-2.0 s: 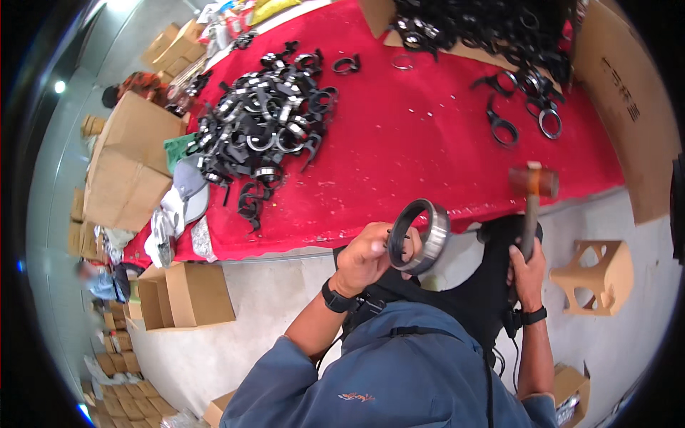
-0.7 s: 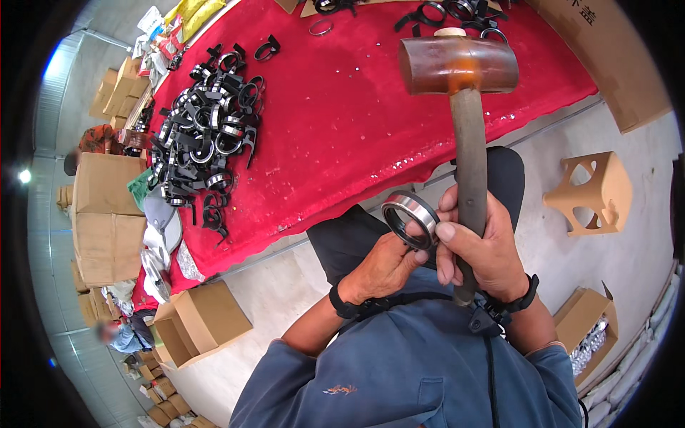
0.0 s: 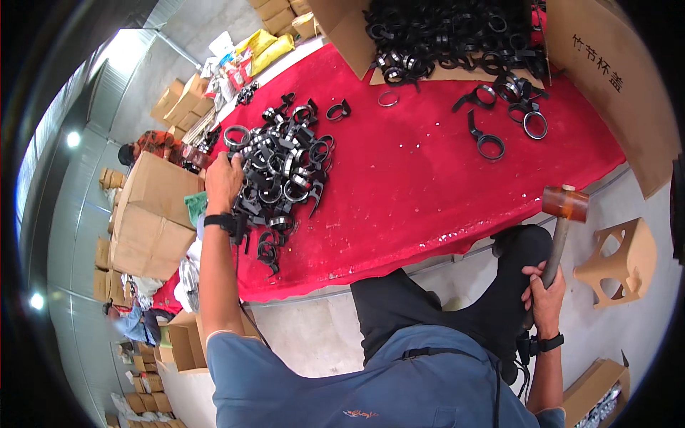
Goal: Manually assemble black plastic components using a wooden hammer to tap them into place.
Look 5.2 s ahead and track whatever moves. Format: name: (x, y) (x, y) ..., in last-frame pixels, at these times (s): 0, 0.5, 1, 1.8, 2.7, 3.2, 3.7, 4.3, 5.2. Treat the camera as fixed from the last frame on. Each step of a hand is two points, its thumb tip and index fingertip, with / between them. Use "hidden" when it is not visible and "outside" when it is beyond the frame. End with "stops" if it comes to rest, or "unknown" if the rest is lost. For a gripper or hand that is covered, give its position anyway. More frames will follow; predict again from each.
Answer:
wooden-handled mallet with amber head: (563, 214) (560, 223) (560, 226) (544, 221) (602, 209) (583, 146) (467, 155) (539, 176) (525, 222)
black plastic ring with metal band: (489, 147) (489, 147) (482, 123) (431, 230) (441, 228) (436, 228) (442, 228) (442, 259) (243, 129)
left hand: (237, 155)/(227, 161) (390, 127)/(383, 120) (459, 141)/(457, 134) (439, 257)/(446, 254) (457, 254)/(460, 261) (457, 252)/(459, 261) (461, 254)/(458, 266) (444, 274)/(443, 262) (259, 151)/(255, 155)
right hand: (535, 276)/(541, 267) (530, 276)/(537, 268) (530, 276)/(536, 270) (525, 278)/(530, 270) (537, 281)/(555, 251) (516, 266)/(529, 243) (505, 243)/(505, 223) (522, 259)/(528, 246) (527, 269)/(535, 261)

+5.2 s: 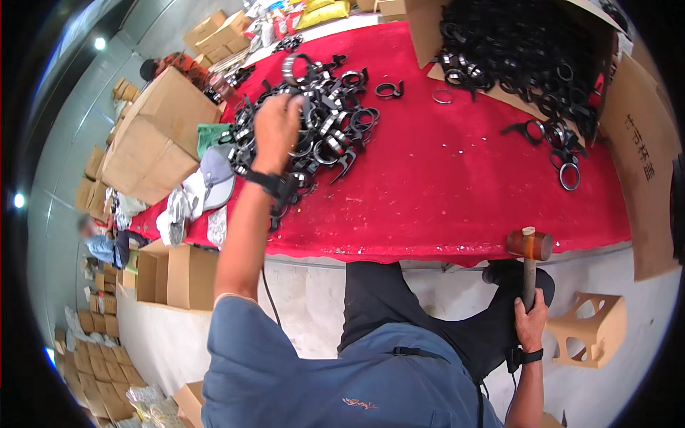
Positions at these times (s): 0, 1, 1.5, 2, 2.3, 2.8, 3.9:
wooden-handled mallet with amber head: (529, 255) (525, 257) (531, 259) (515, 251) (511, 255) (584, 249) (493, 217)
black plastic ring with metal band: (534, 131) (523, 130) (465, 186) (461, 240) (471, 237) (473, 233) (480, 239)
left hand: (300, 100)/(291, 103) (496, 126)/(490, 121) (442, 177)/(423, 186) (458, 268)/(460, 271) (470, 267)/(470, 269) (476, 265)/(465, 271) (477, 268)/(466, 272)
right hand: (518, 298)/(527, 293) (517, 300)/(523, 297) (520, 303)/(528, 298) (495, 309)/(503, 297) (492, 309)/(501, 299) (530, 307)/(545, 295) (525, 266)/(534, 251)

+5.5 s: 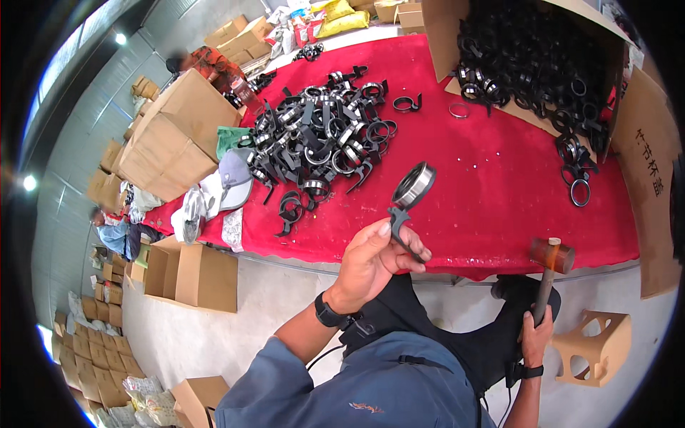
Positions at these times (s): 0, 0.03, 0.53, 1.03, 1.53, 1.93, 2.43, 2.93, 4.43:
wooden-handled mallet with amber head: (550, 264) (552, 265) (558, 268) (561, 265) (561, 264) (560, 266) (555, 270) (556, 281) (569, 273)
black plastic ring with metal band: (413, 186) (415, 186) (395, 253) (379, 256) (391, 249) (343, 109) hidden hidden hidden
black plastic ring with metal band: (579, 193) (579, 193) (579, 193) (579, 193) (579, 193) (579, 193) (579, 193) (582, 195) (462, 179)
left hand: (383, 221)/(406, 240) (381, 220)/(404, 240) (380, 222)/(385, 249) (387, 225)/(388, 251) (394, 216)/(403, 242) (322, 112)/(337, 131) (407, 134)/(404, 138) (574, 195)/(573, 185) (470, 206)/(468, 203)

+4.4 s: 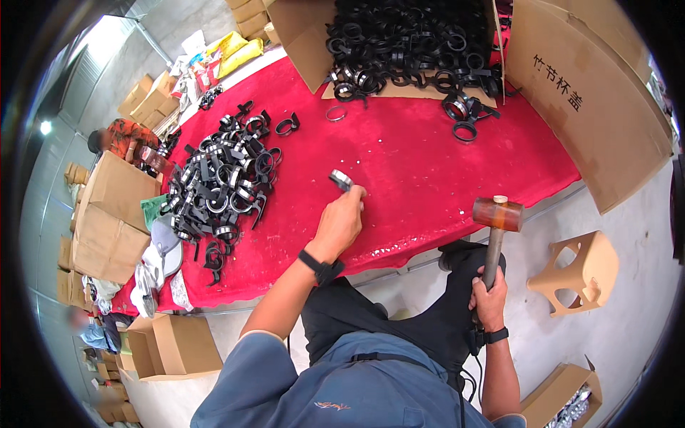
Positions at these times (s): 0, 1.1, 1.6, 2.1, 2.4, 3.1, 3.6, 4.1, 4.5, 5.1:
wooden-handled mallet with amber head: (497, 225) (439, 241) (442, 250) (443, 227) (458, 214) (407, 157) (483, 206) (487, 215) (490, 217) (493, 217)
black plastic ring with metal band: (341, 181) (381, 237) (392, 236) (396, 235) (395, 236) (399, 237) (360, 262) (195, 177) hidden hidden
black plastic ring with metal band: (464, 132) (464, 132) (464, 132) (464, 132) (464, 132) (464, 132) (464, 132) (464, 132) (464, 132) (424, 181)
left hand: (360, 202)/(358, 200) (391, 265)/(400, 265) (402, 264)/(409, 266) (404, 265)/(408, 270) (405, 264)/(406, 271) (402, 267)/(403, 273) (357, 286)/(353, 272) (198, 182)/(188, 176) (372, 141)/(373, 125) (420, 196)/(415, 187)
right hand: (475, 279)/(479, 274) (439, 302)/(447, 285) (448, 303)/(457, 293) (450, 292)/(460, 288) (433, 295)/(448, 272) (446, 221)/(464, 238) (487, 260)/(481, 267) (486, 269)/(480, 277) (484, 271)/(476, 279) (479, 271)/(477, 279)

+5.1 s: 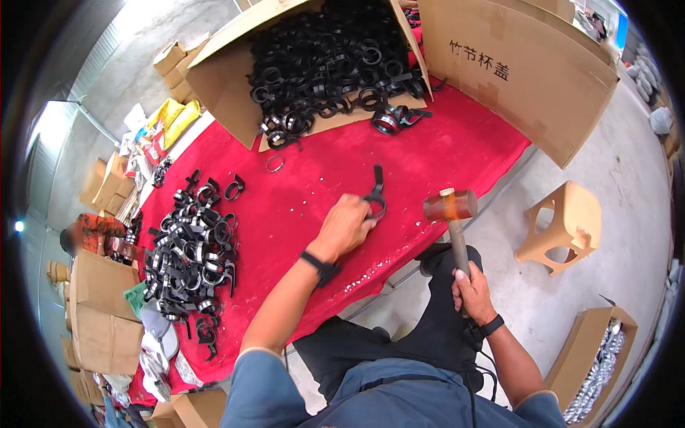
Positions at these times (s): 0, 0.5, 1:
wooden-handled mallet with amber head: (453, 216) (358, 250) (354, 217)
black plastic ring with metal band: (374, 207) (364, 324) (357, 291)
left hand: (374, 220)/(368, 213) (363, 313)/(363, 310) (376, 319)/(383, 313)
right hand: (455, 272)/(457, 279) (378, 325)/(386, 307) (366, 283)/(375, 280)

